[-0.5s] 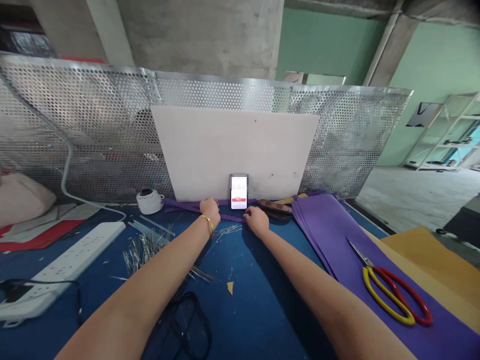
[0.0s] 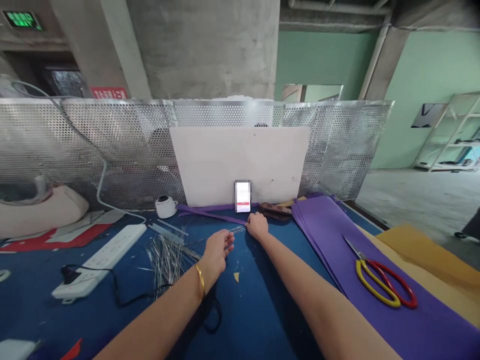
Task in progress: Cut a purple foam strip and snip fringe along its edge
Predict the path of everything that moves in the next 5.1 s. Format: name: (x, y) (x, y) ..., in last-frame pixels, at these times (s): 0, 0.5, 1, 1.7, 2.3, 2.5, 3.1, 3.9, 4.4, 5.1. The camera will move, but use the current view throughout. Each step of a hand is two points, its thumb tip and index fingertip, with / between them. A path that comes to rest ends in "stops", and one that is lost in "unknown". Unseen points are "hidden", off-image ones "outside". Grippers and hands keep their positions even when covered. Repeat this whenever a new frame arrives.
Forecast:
purple foam strip: (225, 218) (215, 221) (214, 216) (250, 299) (277, 294) (278, 349) (237, 346) (250, 321) (244, 319) (243, 306)
red and yellow scissors: (379, 276) (379, 276) (379, 276) (379, 276) (379, 276) (379, 276) (379, 276) (372, 269) (368, 266) (375, 250)
left hand: (227, 227)/(227, 227) (245, 268)/(244, 264) (248, 266)/(252, 266) (246, 263)/(241, 262) (249, 278)/(248, 257) (273, 313)/(274, 278) (232, 295)/(227, 321) (253, 283)/(254, 290) (252, 282)/(254, 286) (249, 276)/(247, 278)

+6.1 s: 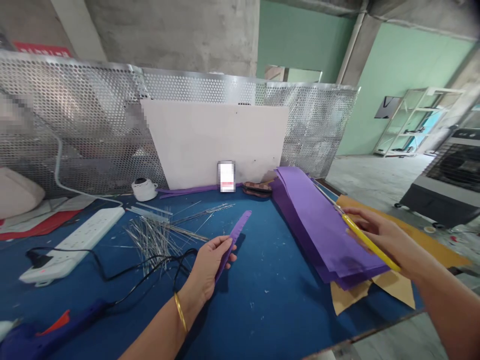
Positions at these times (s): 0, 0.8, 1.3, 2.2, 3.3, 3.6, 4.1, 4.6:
purple foam strip: (234, 236) (243, 235) (248, 236) (227, 226) stops
red and yellow scissors: (360, 232) (260, 235) (264, 231) (260, 235) (253, 245) stops
left hand: (235, 239)/(235, 241) (243, 242)/(241, 243) (248, 246)/(245, 252) (230, 232)/(228, 237) (228, 230)/(227, 234) stops
right hand: (344, 228)/(339, 214) (247, 234)/(248, 232) (248, 234)/(248, 229) (248, 228)/(245, 233) (242, 263)/(247, 249) (241, 262)/(247, 251) (241, 257)/(246, 250) (243, 256)/(246, 249)

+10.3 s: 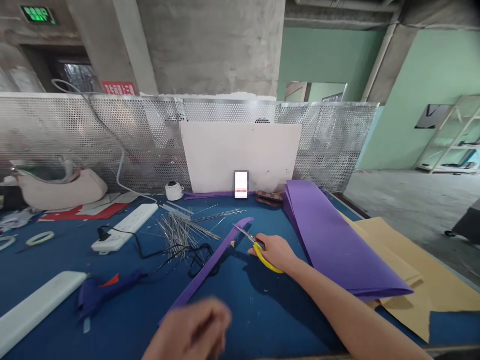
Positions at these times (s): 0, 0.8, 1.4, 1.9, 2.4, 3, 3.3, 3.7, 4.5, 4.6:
purple foam strip: (214, 260) (232, 233) stops
right hand: (256, 250)/(258, 245) (248, 252)/(255, 251) (246, 253)/(248, 252) (246, 256)/(249, 253) (245, 254)/(249, 254) (246, 255)/(250, 255) (246, 254)/(251, 257) (246, 256)/(252, 257) stops

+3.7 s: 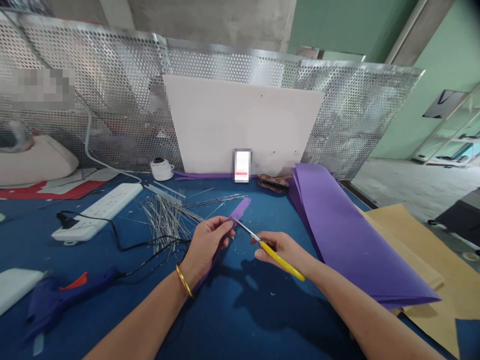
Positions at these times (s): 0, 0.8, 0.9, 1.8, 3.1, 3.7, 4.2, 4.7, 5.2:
purple foam strip: (231, 222) (230, 224) (230, 223) (226, 234) (236, 241) (236, 241) (237, 230) stops
red and yellow scissors: (266, 247) (266, 249) (266, 249) (264, 250) (273, 259) (273, 259) (273, 259) (273, 259) (266, 256)
eyeglasses: hidden hidden hidden hidden (292, 232) (260, 225) (270, 214) (278, 205) (285, 198)
left hand: (237, 222)/(236, 226) (238, 221)/(237, 227) (238, 222)/(236, 227) (234, 222)/(234, 230) (213, 215)/(223, 213) (234, 216)/(238, 210) (239, 230)/(235, 222) (231, 235)/(226, 234) (235, 229)/(230, 233)
right hand: (251, 256)/(256, 255) (251, 256)/(262, 254) (250, 255)/(261, 255) (251, 257)/(258, 244) (357, 264)/(340, 273) (269, 213)/(268, 214) unknown

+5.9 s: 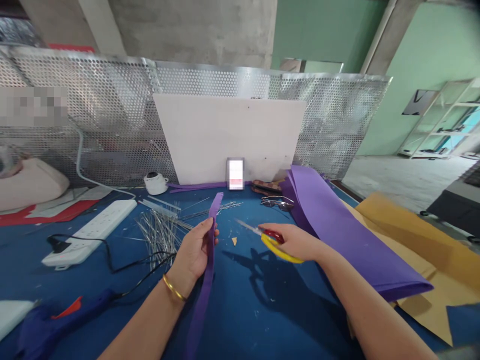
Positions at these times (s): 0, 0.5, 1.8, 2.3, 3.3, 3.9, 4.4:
purple foam strip: (210, 260) (241, 259) (215, 255) (222, 257) (222, 258) (216, 262) (216, 264)
left hand: (212, 221)/(214, 223) (252, 241)/(248, 246) (235, 229)/(235, 232) stops
right hand: (271, 247)/(260, 232) (255, 232)/(259, 223) (254, 259)/(259, 246) (254, 260)/(259, 248) (253, 257)/(265, 252) (254, 258)/(264, 254) (256, 259)/(259, 253)

